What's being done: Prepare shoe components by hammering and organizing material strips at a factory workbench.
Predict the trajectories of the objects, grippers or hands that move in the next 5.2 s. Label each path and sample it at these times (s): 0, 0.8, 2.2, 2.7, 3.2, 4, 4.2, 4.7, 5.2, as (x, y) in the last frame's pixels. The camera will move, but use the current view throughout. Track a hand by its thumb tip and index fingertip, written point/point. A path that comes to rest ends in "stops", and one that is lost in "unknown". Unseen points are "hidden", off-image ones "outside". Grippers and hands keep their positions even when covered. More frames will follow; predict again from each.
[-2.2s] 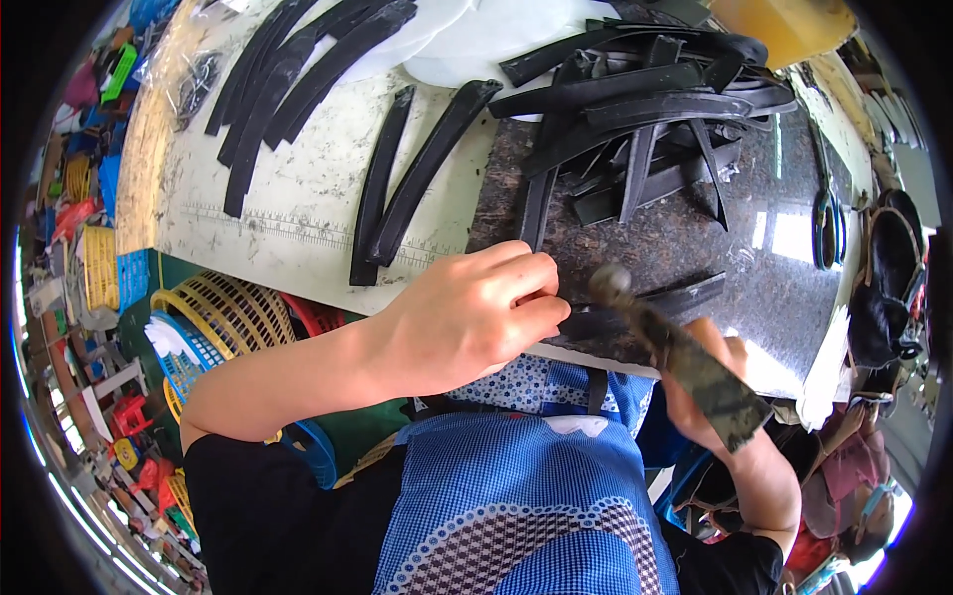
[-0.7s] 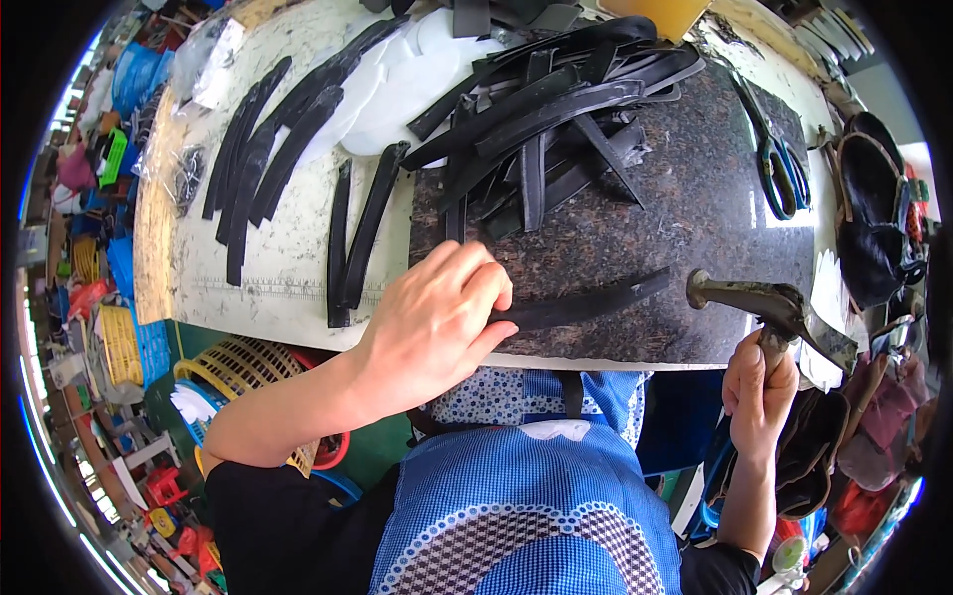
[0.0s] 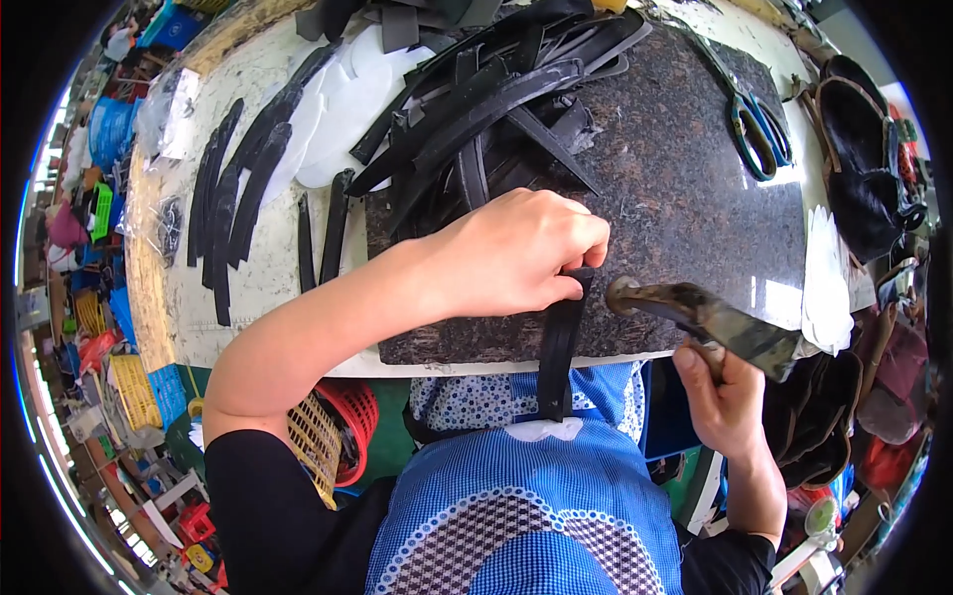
cobbler's hammer: (709, 327) (684, 317) (664, 340) (745, 261) (718, 308) (667, 339) (709, 313) (719, 252) (693, 288)
black folded strip: (560, 342) (560, 338) (560, 348) (595, 285) (597, 284) (586, 293) (588, 288) (600, 265) (581, 278)
left hand: (575, 290)/(588, 258) (557, 302)/(565, 280) (553, 312)/(558, 292) (572, 284)/(573, 278) (577, 290)/(592, 265) (566, 298)/(571, 280) (563, 301)/(564, 289) (568, 293)/(583, 260) (543, 315)/(558, 279)
right hand: (675, 354)/(675, 353) (669, 351)/(679, 327) (651, 338)/(669, 323) (703, 297)/(703, 275) (681, 332)/(694, 316) (663, 342)/(678, 325) (675, 335)/(682, 328) (678, 297)/(679, 296) (656, 308)/(662, 307)

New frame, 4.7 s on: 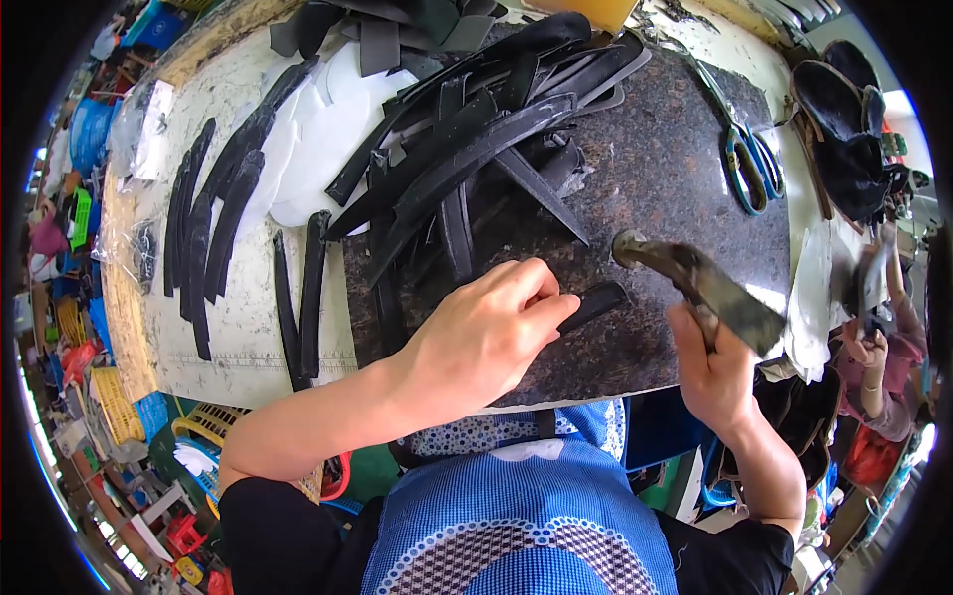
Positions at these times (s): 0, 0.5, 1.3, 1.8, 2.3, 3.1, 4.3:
cobbler's hammer: (703, 293) (677, 328) (622, 354) (613, 335) (583, 383) (679, 206) hidden
black folded strip: (584, 308) (564, 322) (550, 331) (513, 356) (515, 348) (570, 306) hidden
stack of white lining pieces: (809, 305) (809, 305) (809, 305) (809, 305) (809, 305) (809, 305) (532, 143)
left hand: (551, 336)/(567, 304) (526, 357)/(542, 323) (483, 387)/(494, 357) (468, 399)/(469, 379) (455, 401)/(448, 396) (499, 358)/(516, 324) (471, 445)/(504, 290)
right hand: (660, 337)/(661, 336) (638, 348)/(643, 347) (597, 373)/(609, 365) (583, 378)/(586, 374) (545, 411)/(559, 397) (699, 257)/(729, 235) (651, 294)/(619, 235)

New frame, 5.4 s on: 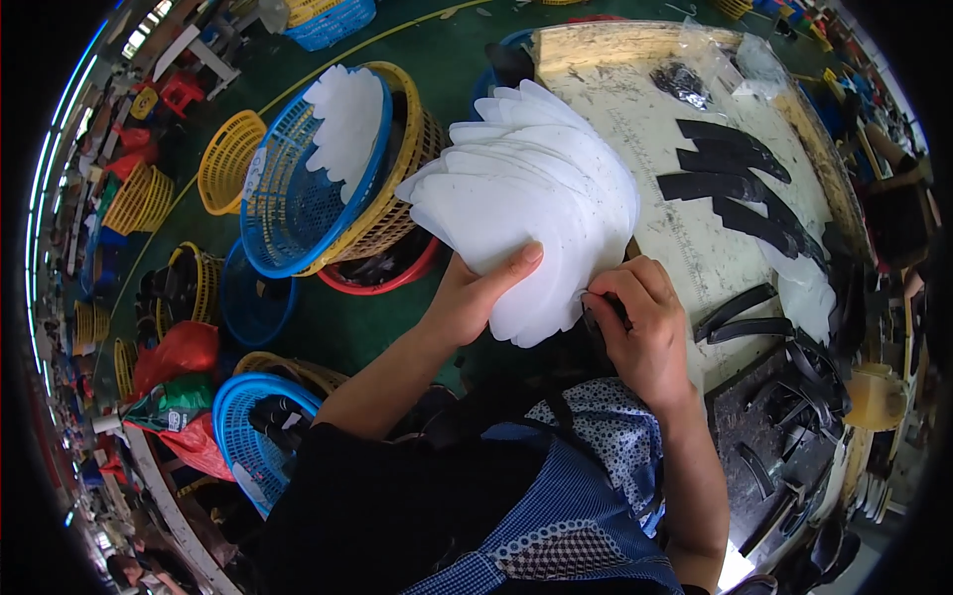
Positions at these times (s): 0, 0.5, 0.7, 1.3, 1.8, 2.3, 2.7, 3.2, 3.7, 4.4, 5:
stack of white lining pieces: (529, 201) (293, 158) (272, 213) hidden hidden hidden hidden hidden hidden hidden hidden
pile of grey leather pieces: (844, 288) (844, 288) (844, 288) (844, 288) (840, 303) (877, 268) (858, 328) (860, 316) stops
bunch of black folded strips: (804, 394) (804, 394) (804, 394) (804, 394) (804, 394) (804, 394) (804, 394) (778, 405) (747, 392) (769, 404) (772, 393)
bunch of grey-edged black strips: (828, 406) (828, 406) (828, 406) (828, 406) (828, 406) (828, 406) (836, 404) (847, 407) (847, 407) (817, 440) (831, 451)
left hand: (534, 248)/(533, 211) (305, 157)/(292, 158) (271, 220)/(263, 217) (448, 91)/(443, 60) (859, 309)/(862, 265) (903, 216)/(906, 219) (864, 317)/(877, 303) (758, 421)/(792, 413) (741, 366)/(777, 382) (758, 419)/(795, 395) (843, 359)/(846, 355)
right hand: (597, 300)/(605, 290) (566, 361)/(559, 351) (563, 357)/(562, 343) (605, 427)/(610, 440) (760, 527)/(778, 527) (773, 541)/(784, 538) (821, 439)/(840, 418) (806, 460)/(815, 450) (821, 450)/(842, 425) (815, 494)/(829, 471) (797, 505)/(817, 488)

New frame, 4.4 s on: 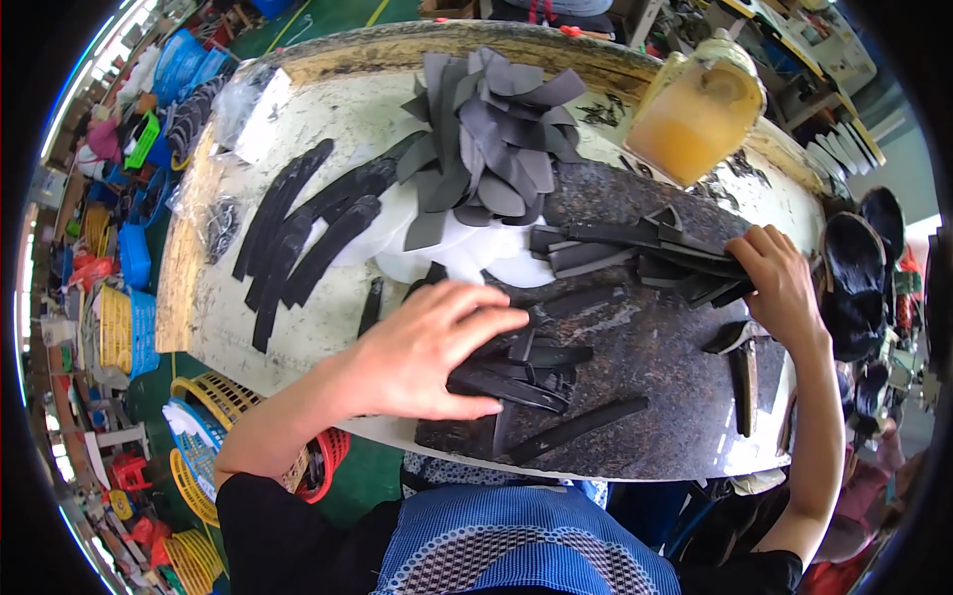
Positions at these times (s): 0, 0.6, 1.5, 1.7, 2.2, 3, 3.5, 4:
pile of grey leather pieces: (488, 138) (488, 138) (488, 138) (488, 138) (488, 138) (490, 126) (484, 115) (502, 145)
bunch of grey-edged black strips: (670, 256) (680, 276) (680, 276) (680, 276) (709, 272) (702, 318) stops
grey-edged black strip: hidden (641, 231) (688, 243) (737, 264) hidden hidden hidden hidden
grey-edged black strips: (588, 238) (588, 238) (588, 238) (588, 238) (656, 223) hidden hidden hidden
left hand: (491, 400)/(517, 321) (521, 212)/(516, 204) (521, 279)/(530, 251) (524, 277)/(523, 256) (578, 245)/(560, 219) (494, 175)/(445, 163) (465, 157)/(448, 146) (483, 150)/(446, 111)
right hand: (754, 283)/(738, 250) (708, 368)/(711, 334) (716, 245)/(718, 237) (763, 271)/(765, 258) (693, 295)/(704, 280) (681, 236)/(694, 200) (507, 159)/(522, 147) (729, 234)/(732, 235)

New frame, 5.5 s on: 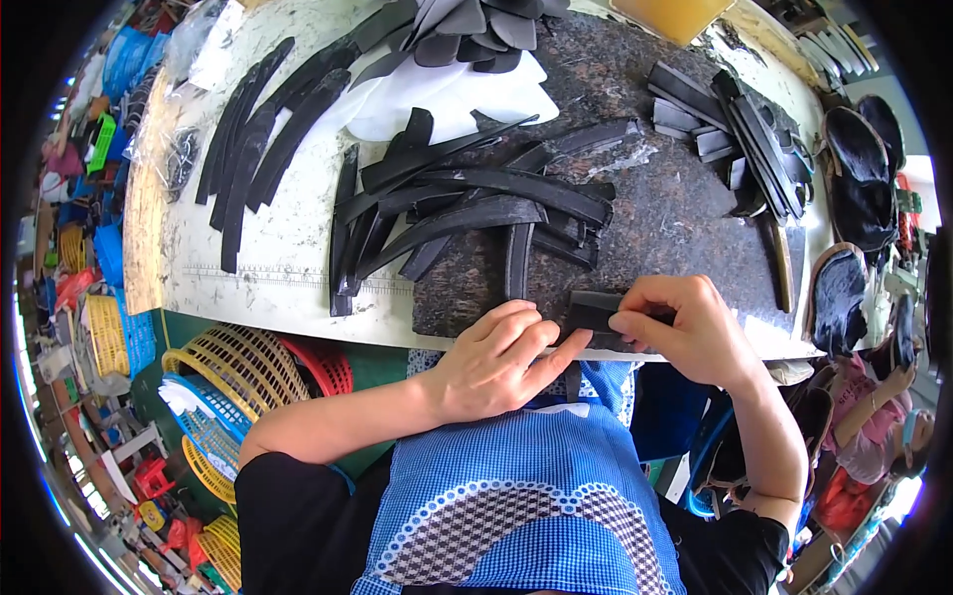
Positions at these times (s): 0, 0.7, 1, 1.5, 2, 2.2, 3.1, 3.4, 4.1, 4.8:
pile of grey leather pieces: (469, 30) (469, 30) (469, 30) (469, 30) outside outside outside outside (474, 3) outside
bunch of black folded strips: (476, 201) (476, 201) (476, 201) (515, 202) (475, 204) stops
flat grey leather strip: (596, 330) (630, 305) (638, 310) (725, 222) stops
left hand: (547, 359)/(583, 339) (560, 355)/(599, 332) (568, 373)/(612, 317) (481, 205)/(477, 172) (449, 22)/outside (460, 9)/outside (461, 5)/outside outside (443, 2)/outside (451, 9)/outside
right hand: (624, 327)/(630, 324) (677, 321)/(684, 320) (674, 314)/(690, 312) (759, 237)/(791, 237) outside outside outside outside outside outside

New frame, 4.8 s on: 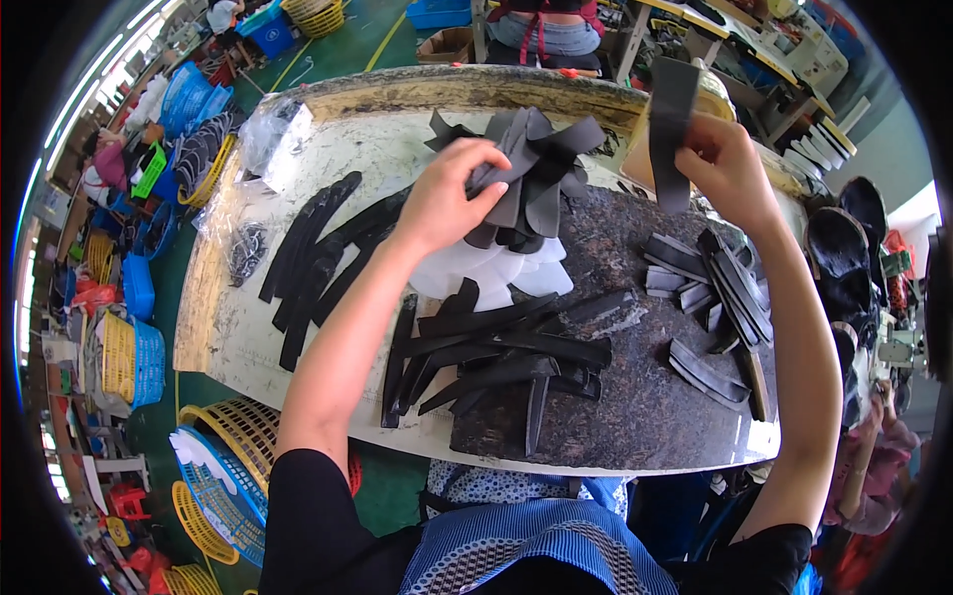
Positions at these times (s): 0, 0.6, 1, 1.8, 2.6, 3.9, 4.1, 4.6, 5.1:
pile of grey leather pieces: (518, 171) (514, 191) (514, 191) (514, 191) (514, 191) (514, 191) (528, 181) (515, 188) (512, 192)
flat grey leather strip: (672, 134) (644, 441) (638, 438) (586, 449) (630, 436) (708, 366) (708, 366) hidden hidden
left hand: (502, 184)/(501, 164) (582, 484)/(619, 444) (579, 459)/(601, 439) (542, 470)/(572, 456) (574, 481)/(605, 444) (524, 207)/(522, 190) (543, 138)/(543, 117) (529, 133)/(529, 116) (546, 117)/(542, 131)
right hand: (684, 160)/(668, 145) (675, 430)/(676, 417) (647, 362)/(643, 354) (608, 450)/(615, 449) (662, 438)/(670, 441) (660, 233)/(669, 217) (592, 152)/(612, 141) (563, 147)/(578, 119) (548, 149)/(578, 106)

